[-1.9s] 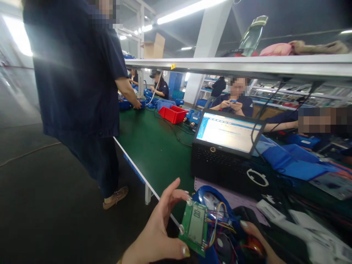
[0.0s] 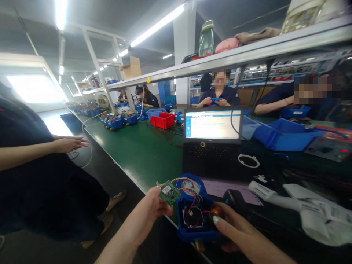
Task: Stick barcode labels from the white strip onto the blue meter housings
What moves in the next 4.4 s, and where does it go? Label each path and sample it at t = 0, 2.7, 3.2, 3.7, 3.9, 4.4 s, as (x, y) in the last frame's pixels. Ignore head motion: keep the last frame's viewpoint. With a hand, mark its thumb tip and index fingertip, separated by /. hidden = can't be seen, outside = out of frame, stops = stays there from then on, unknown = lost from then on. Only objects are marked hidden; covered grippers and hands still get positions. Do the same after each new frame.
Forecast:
blue meter housing with wires: (197, 211) (234, 161) stops
white barcode label strip: (305, 211) (308, 202) (308, 203) (300, 203) (297, 201) (329, 207)
right hand: (213, 215)/(207, 206) outside outside outside/(350, 206) outside/(349, 207) outside

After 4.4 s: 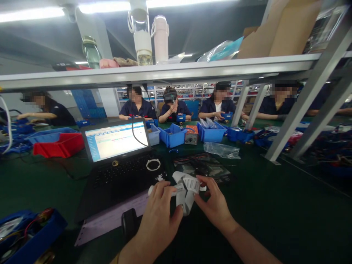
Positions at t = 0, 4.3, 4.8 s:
white barcode label strip: (184, 191) (171, 188) (175, 185)
right hand: (199, 193)/(197, 178) (200, 196)/(194, 200) (201, 198)/(192, 200)

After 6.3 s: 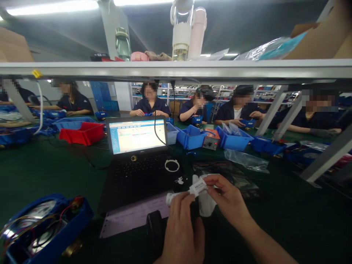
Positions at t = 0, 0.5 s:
left hand: (193, 222)/(197, 197) (185, 210)/(177, 187)
right hand: (208, 186)/(204, 182) (218, 182)/(213, 176)

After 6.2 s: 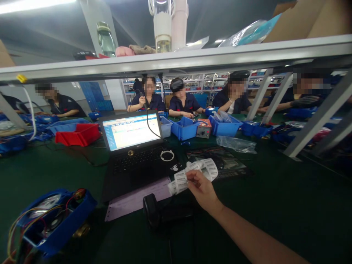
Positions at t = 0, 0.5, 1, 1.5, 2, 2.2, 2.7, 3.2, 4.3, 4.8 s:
white barcode label strip: (194, 175) (193, 174) (196, 174) (202, 177) (182, 172) (178, 173) (188, 183) (198, 183) (203, 193) (206, 191)
right hand: (189, 182)/(186, 177) (220, 172)/(219, 166) (216, 175)/(213, 165) (214, 188)/(208, 189) (216, 182)/(209, 183) (217, 181)/(210, 181) (221, 175)/(212, 169) (210, 191)/(208, 195) (216, 190)/(202, 183) (214, 188)/(209, 188)

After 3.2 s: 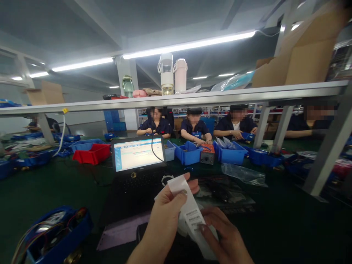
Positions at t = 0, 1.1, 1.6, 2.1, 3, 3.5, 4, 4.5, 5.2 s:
white barcode label strip: (190, 213) (196, 226) (199, 225) (187, 215) (191, 218) (186, 217) (186, 212) (180, 206) (202, 224)
left hand: (189, 190)/(187, 176) (214, 237)/(222, 246) (187, 206)/(192, 209) (166, 213)/(161, 198) (176, 194)/(175, 182) (172, 195)/(166, 180) (173, 191)/(167, 177) (158, 183)/(154, 175) (204, 216)/(203, 207)
right hand: (204, 225)/(202, 230) (207, 224)/(197, 214) (205, 222)/(204, 221) (213, 213)/(209, 210) (207, 222)/(200, 213) (209, 221)/(201, 207) (205, 220)/(202, 222) (207, 221)/(202, 222) (214, 219)/(209, 211)

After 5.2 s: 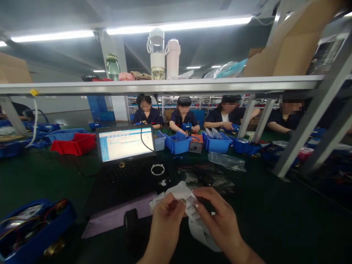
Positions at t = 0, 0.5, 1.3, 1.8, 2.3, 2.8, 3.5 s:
blue meter housing with wires: (37, 227) (37, 227) (37, 227) (37, 227) (37, 227) (30, 244) outside
white barcode label strip: (187, 207) (187, 209) (183, 208) (174, 216) stops
small white barcode label: hidden hidden (197, 195) (171, 206) (139, 221) (50, 255) outside
left hand: (189, 200)/(189, 192) (189, 197)/(192, 209) (176, 194)/(182, 195) (54, 223)/(62, 207) outside (16, 257)/(36, 255) outside
right hand: (198, 202)/(194, 195) (197, 202)/(193, 202) (203, 195)/(203, 194) unknown

